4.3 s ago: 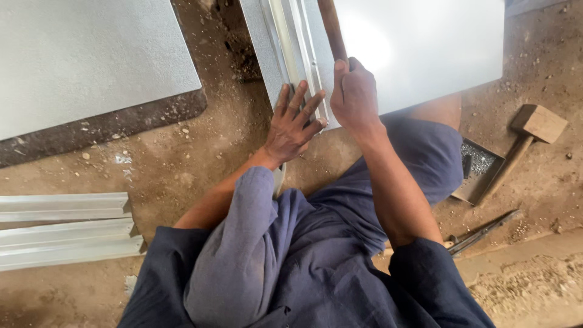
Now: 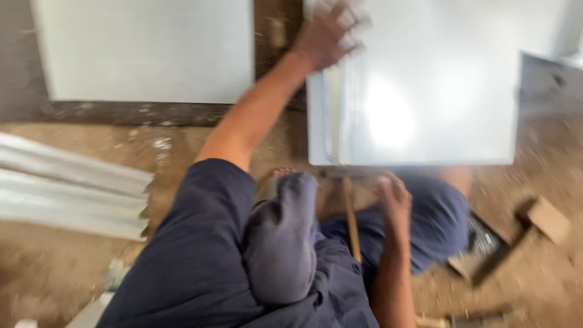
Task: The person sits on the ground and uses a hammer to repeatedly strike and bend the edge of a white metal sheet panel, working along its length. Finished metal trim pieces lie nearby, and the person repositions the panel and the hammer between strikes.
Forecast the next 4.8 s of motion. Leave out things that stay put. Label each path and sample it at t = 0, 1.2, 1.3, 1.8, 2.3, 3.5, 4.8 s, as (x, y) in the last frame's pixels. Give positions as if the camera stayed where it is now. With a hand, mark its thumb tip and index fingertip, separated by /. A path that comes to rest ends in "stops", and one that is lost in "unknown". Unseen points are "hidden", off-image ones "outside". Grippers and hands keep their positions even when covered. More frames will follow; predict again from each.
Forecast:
metal sheet panel with ribbed trim: (414, 82) (305, 90) (320, 97) (349, 83) (344, 75) (298, 113) (281, 108)
left hand: (362, 55)/(360, 32) (301, 132)/(294, 115) (305, 135)/(299, 118) (345, 166)/(348, 161) (317, 159)/(324, 144) (308, 142)/(323, 147) (309, 132)/(344, 139)
right hand: (382, 181)/(380, 180) (487, 232)/(486, 231) (472, 245)/(473, 242) (467, 237)/(472, 237) (495, 250)/(478, 261) (365, 168)/(360, 166) (361, 161)/(361, 159)

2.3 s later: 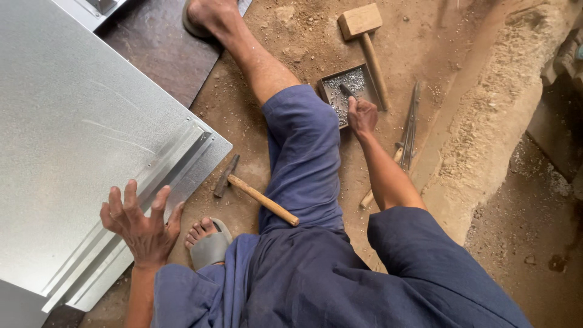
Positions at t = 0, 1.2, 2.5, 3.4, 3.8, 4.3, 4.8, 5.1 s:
metal sheet panel with ribbed trim: (87, 146) (112, 205) (72, 240) (95, 232) (93, 231) (99, 235) (93, 231) (93, 229)
metal hammer with wooden handle: (255, 194) (255, 194) (255, 194) (206, 168) (197, 167) (209, 166) (204, 148) (201, 174)
left hand: (181, 203)/(164, 192) (160, 202)/(171, 190) (134, 208)/(158, 181) (152, 198)/(167, 180) (153, 198)/(167, 180) (158, 192)/(164, 181) stops
right hand: (348, 89)/(351, 107) (218, 158)/(216, 161) (210, 158)/(209, 156) (230, 179)/(244, 184) (229, 181)/(243, 185) (237, 175)/(251, 198) (237, 176)/(248, 179) (237, 182)/(249, 180)

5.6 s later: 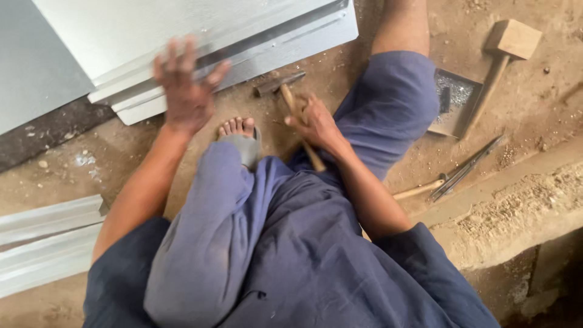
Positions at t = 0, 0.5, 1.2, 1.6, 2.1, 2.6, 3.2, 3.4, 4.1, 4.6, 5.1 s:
metal sheet panel with ribbed trim: (182, 32) (223, 36) (236, 25) outside outside (217, 22) (160, 51) (154, 48) (203, 56) (196, 62) (215, 53)
metal hammer with wooden handle: (297, 117) (288, 121) (288, 121) (288, 121) (288, 121) (288, 121) (288, 121) (288, 121) (309, 100) (305, 84) (293, 75)
left hand: (190, 72)/(225, 61) (195, 88)/(212, 80) (226, 82)/(232, 59) (240, 55)/(245, 36) (245, 54)/(247, 45) (222, 51)/(250, 49) (216, 59)/(240, 50) (216, 58)/(242, 49) (228, 68)/(246, 61) (223, 69)/(242, 62) (224, 71)/(242, 63)
right hand: (286, 117)/(301, 117) (334, 45)/(328, 61) (452, 94)/(439, 91) (406, 59)/(405, 56) (334, 41)/(334, 34) (280, 88)/(282, 82) (273, 60)/(270, 56) (281, 59)/(277, 53) (322, 130)/(318, 140) (311, 107)/(312, 115) (307, 108)/(313, 120)

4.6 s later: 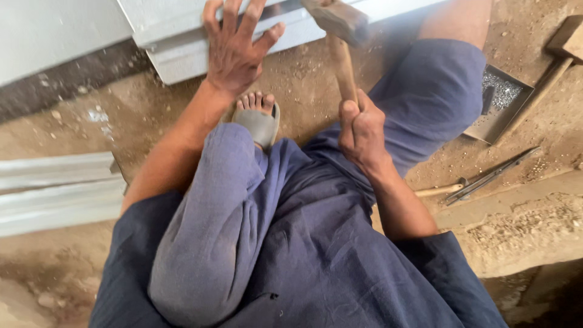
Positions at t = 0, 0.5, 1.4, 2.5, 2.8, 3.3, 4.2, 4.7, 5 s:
metal sheet panel with ribbed trim: (223, 23) (245, 15) (285, 10) outside outside outside outside outside outside
metal hammer with wooden handle: (343, 66) (331, 54) (527, 173) (318, 101) stops
left hand: (252, 34)/(275, 30) (253, 37)/(274, 30) (268, 34)/(274, 30) outside/(149, 1) (156, 46)/(170, 50) (251, 40)/(264, 52) (301, 90)/(307, 79) (283, 17)/(321, 28) (296, 28)/(325, 23)
right hand: (345, 93)/(344, 102) (340, 94)/(344, 108) (417, 135)/(406, 130) (342, 29)/(338, 29) outside outside (456, 104)/(453, 103) (512, 89)/(512, 84) (406, 52)/(406, 43)

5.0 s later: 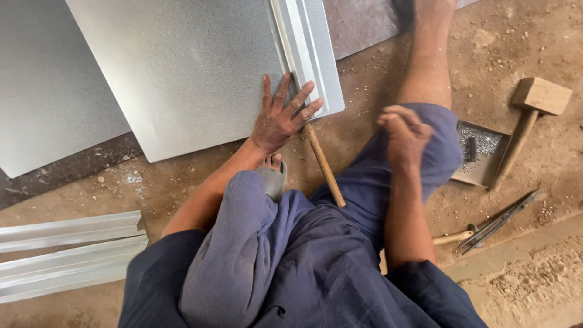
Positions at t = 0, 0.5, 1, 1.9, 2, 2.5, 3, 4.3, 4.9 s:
metal sheet panel with ribbed trim: (210, 64) (202, 77) (181, 83) (199, 87) (199, 85) (212, 101) (199, 85) (206, 95) (218, 49)
metal hammer with wooden handle: (322, 159) (322, 159) (322, 159) (353, 121) (346, 94) (346, 85) (335, 75) (371, 136) (343, 147)
left hand: (300, 106)/(322, 101) (284, 103)/(316, 101) (291, 99)/(306, 52) (292, 106)/(319, 102) (295, 108)/(319, 102) (299, 112)/(322, 103) (300, 113)/(321, 102) (295, 107)/(319, 101) (293, 118)/(312, 99)
right hand: (391, 117)/(389, 111) (324, 128)/(323, 123) (307, 62)/(317, 48) (360, 155)/(356, 163) (356, 134)/(354, 149) (347, 112)/(347, 121) (346, 113)/(345, 130) (358, 163)/(362, 179) (344, 160)/(354, 159)

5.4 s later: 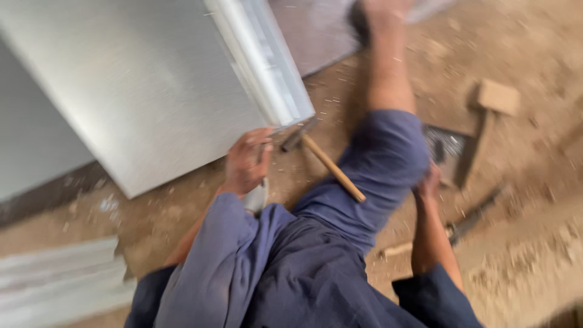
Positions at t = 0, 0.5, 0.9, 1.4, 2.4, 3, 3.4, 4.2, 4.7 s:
metal sheet panel with ribbed trim: (159, 77) (180, 99) (181, 116) (181, 120) (189, 127) (187, 133) (191, 135) (193, 133) (189, 130)
metal hammer with wooden handle: (328, 163) (328, 163) (328, 163) (328, 163) (320, 157) (297, 108) (282, 102) (287, 106) (287, 102)
left hand: (267, 146)/(267, 132) (265, 138)/(269, 126) (256, 128)/(270, 128) (265, 134)/(273, 130) (270, 133)/(281, 131) (276, 136)/(281, 132) stops
right hand: (427, 158)/(422, 150) (434, 148)/(436, 161) (428, 150)/(422, 160) (287, 156)/(285, 155) (333, 180)/(339, 173) (314, 135)/(316, 146) (305, 129)/(314, 141) (305, 130)/(311, 141) (304, 126)/(308, 135)

